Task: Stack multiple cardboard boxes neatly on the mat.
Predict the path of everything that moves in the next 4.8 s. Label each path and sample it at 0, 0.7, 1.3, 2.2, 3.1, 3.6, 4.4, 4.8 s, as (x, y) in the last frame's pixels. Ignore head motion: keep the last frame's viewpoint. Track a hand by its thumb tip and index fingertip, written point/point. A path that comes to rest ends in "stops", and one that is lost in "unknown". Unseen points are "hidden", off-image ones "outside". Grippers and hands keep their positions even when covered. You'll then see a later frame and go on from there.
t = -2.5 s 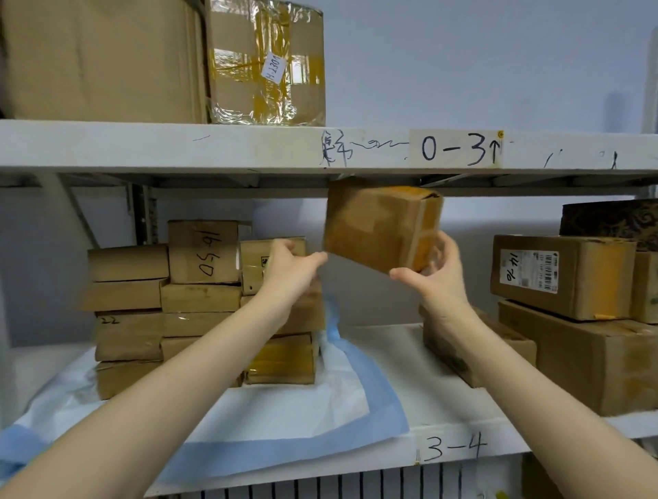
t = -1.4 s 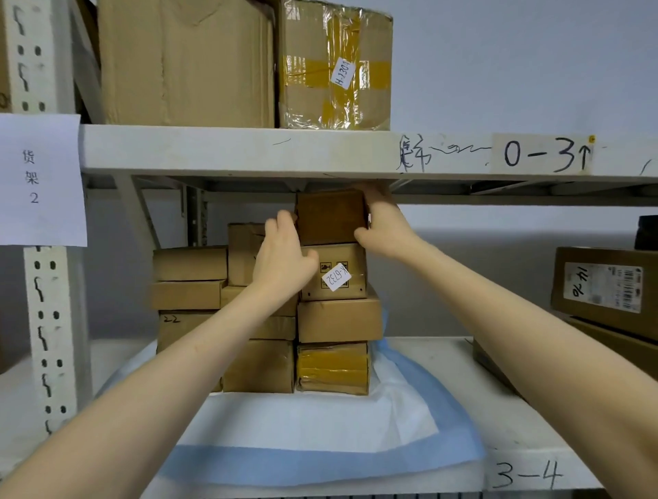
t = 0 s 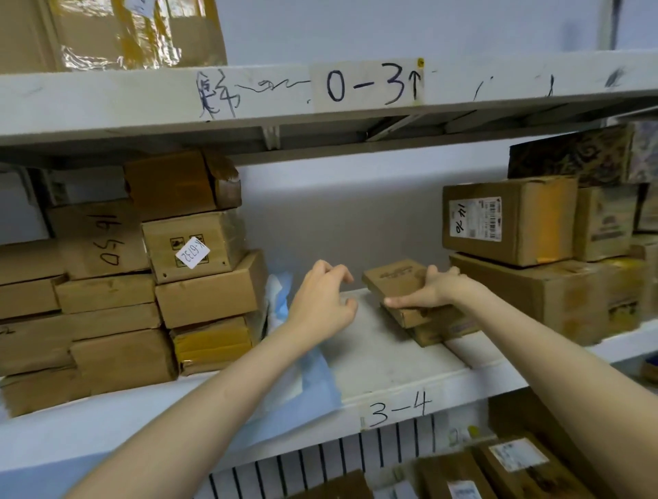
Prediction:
flat cardboard box: (401, 288) (330, 276) (233, 260) (94, 356) (35, 252) outside outside (12, 232)
left hand: (350, 298)/(350, 281) (303, 266)/(261, 255) (172, 246)/(153, 243) (7, 387)/outside outside outside outside (13, 282)/(11, 236)
right hand: (378, 300)/(427, 268) (374, 286)/(332, 300) (275, 295)/(314, 235) (132, 366)/(150, 347) (55, 285)/(47, 237) outside outside (41, 247)/(38, 239)

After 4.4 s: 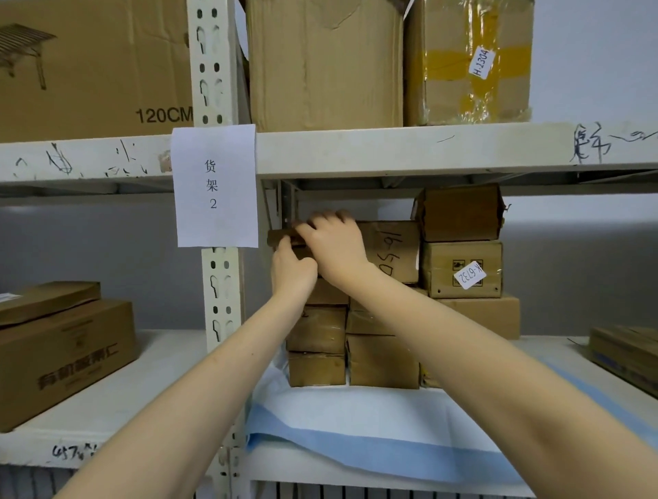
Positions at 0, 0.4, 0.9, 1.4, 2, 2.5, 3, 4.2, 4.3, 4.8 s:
flat cardboard box: (288, 238) (304, 238) stops
cardboard box with blue lettering: (627, 357) (627, 357) (627, 357) (622, 363) (596, 363) (549, 264) (514, 276) (370, 276) (369, 256) (313, 229)
left hand: (307, 263)/(287, 233) (336, 278)/(329, 242) (509, 315)/(528, 304) (651, 341)/outside outside/(620, 371) outside (626, 301)/(609, 295) (350, 237)/(373, 279) (308, 241)/(347, 269) (338, 272)/(320, 252)
right hand: (309, 243)/(298, 216) (379, 254)/(372, 248) (584, 276)/(585, 279) outside outside outside outside (468, 346)/(466, 276) (469, 325)/(460, 248) (375, 260)/(360, 194)

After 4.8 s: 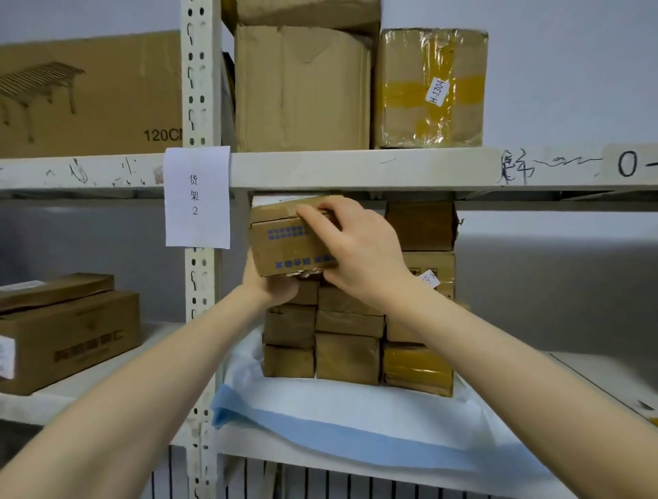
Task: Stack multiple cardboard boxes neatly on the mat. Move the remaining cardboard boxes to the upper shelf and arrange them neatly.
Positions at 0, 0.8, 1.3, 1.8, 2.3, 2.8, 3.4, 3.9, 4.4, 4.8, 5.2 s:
cardboard box with blue lettering: (296, 235) (281, 214) (284, 216) (287, 213) (293, 216) stops
white mat with blue border: (370, 417) (370, 417) (370, 417) (370, 417) (370, 417) (371, 412) (372, 389) (371, 380) (377, 387) (348, 383) (348, 383)
left hand: (302, 273)/(292, 255) (296, 289)/(293, 270) (292, 294)/(285, 272) (301, 304)/(295, 282) (319, 348)/(317, 341) (316, 384)/(305, 390) (327, 369)/(327, 380) (330, 365)/(330, 373) (384, 356)/(391, 344) (502, 352)/(509, 340) outside
right hand: (322, 263)/(308, 206) (300, 237)/(292, 200) (298, 232)/(292, 189) (311, 230)/(306, 207) (328, 276)/(328, 272) (407, 398)/(403, 397) (418, 374)/(409, 374) (415, 366)/(407, 368) (435, 367)/(420, 359) (537, 343)/(535, 351) outside

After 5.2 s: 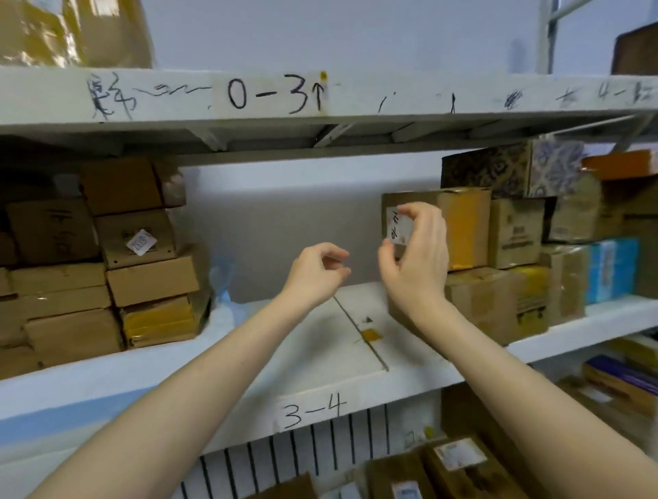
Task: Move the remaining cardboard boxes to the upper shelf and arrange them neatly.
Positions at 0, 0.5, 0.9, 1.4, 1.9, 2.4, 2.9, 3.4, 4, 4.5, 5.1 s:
orange-taped box labeled 14-76: (444, 226) (424, 230) (362, 213) (297, 274) (307, 254) (313, 120) outside (217, 17) (194, 29) stops
left hand: (345, 269)/(349, 258) (397, 238)/(389, 228) (341, 184)/(336, 220) (283, 255)/(297, 274) (310, 238)/(307, 255) outside/(213, 58) outside outside (153, 37)/(151, 16) (302, 50)/(310, 34) (479, 225)/(479, 217)
right hand: (387, 240)/(400, 211) (419, 216)/(463, 175) (384, 256)/(385, 191) (354, 311)/(329, 251) (383, 280)/(383, 243) (416, 237)/(528, 2) outside outside (247, 53)/(237, 51) (326, 23)/(321, 54) (544, 171)/(583, 136)

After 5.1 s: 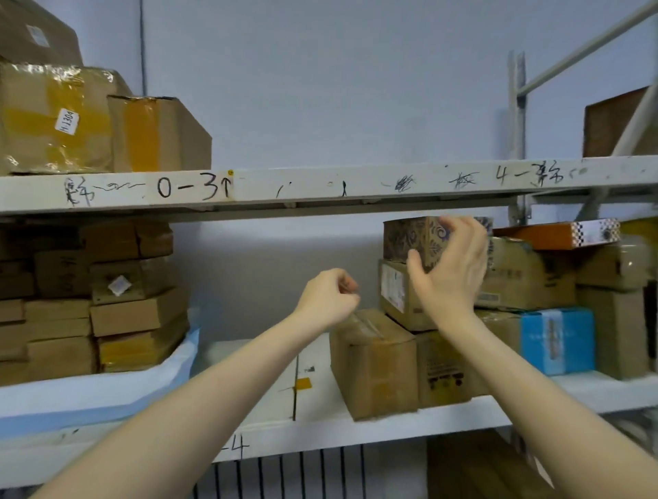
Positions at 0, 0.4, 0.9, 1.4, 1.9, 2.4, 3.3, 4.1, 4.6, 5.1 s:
blue floral patterned box: (424, 241) (435, 241) (402, 236) (331, 233) (233, 229) (251, 92) (215, 139) (204, 133) stops
left hand: (354, 295)/(359, 287) (381, 299)/(379, 288) (377, 280)/(364, 241) (354, 263)/(331, 186) (251, 235)/(269, 145) (133, 96)/(120, 44) (136, 144)/(118, 143) (206, 162)/(186, 123) (338, 298)/(334, 282) (353, 339)/(345, 330)
right hand: (413, 250)/(445, 221) (414, 237)/(493, 210) (397, 251)/(450, 201) (356, 245)/(388, 195) (312, 262)/(301, 197) (241, 125)/(299, 115) (209, 163)/(228, 158) (242, 157)/(237, 153) (371, 288)/(379, 282) (374, 369)/(403, 315)

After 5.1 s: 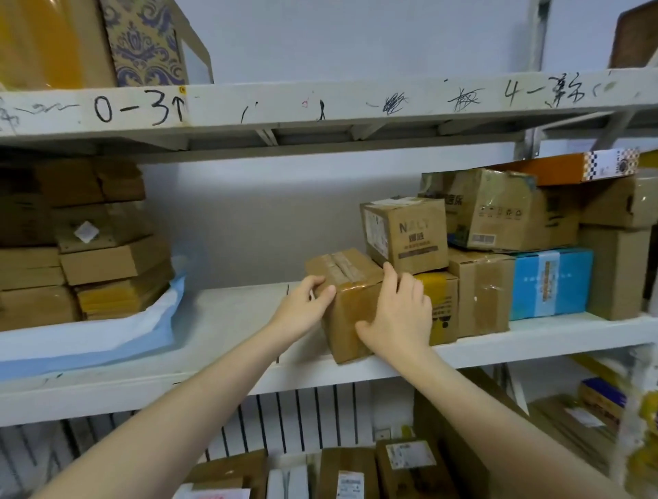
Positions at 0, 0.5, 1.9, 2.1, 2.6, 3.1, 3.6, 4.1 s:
long brown box with clear tape: (350, 303) (314, 299) (237, 33) (228, 42) stops
small NALY cardboard box: (405, 235) (405, 235) (405, 235) (405, 235) (405, 235) (405, 235) (399, 236) (343, 248)
left hand: (334, 283)/(327, 275) (268, 269)/(262, 267) (117, 84)/(120, 83) (108, 84)/(117, 84) (160, 104)/(164, 89) (309, 242)/(311, 230) (386, 261)/(357, 233) (378, 245)/(304, 240)
right hand: (355, 313)/(388, 257) (305, 336)/(364, 255) (192, 56)/outside (183, 53)/(238, 5) (213, 90)/(215, 52) (366, 221)/(383, 190) (393, 245)/(445, 196) (413, 261)/(432, 230)

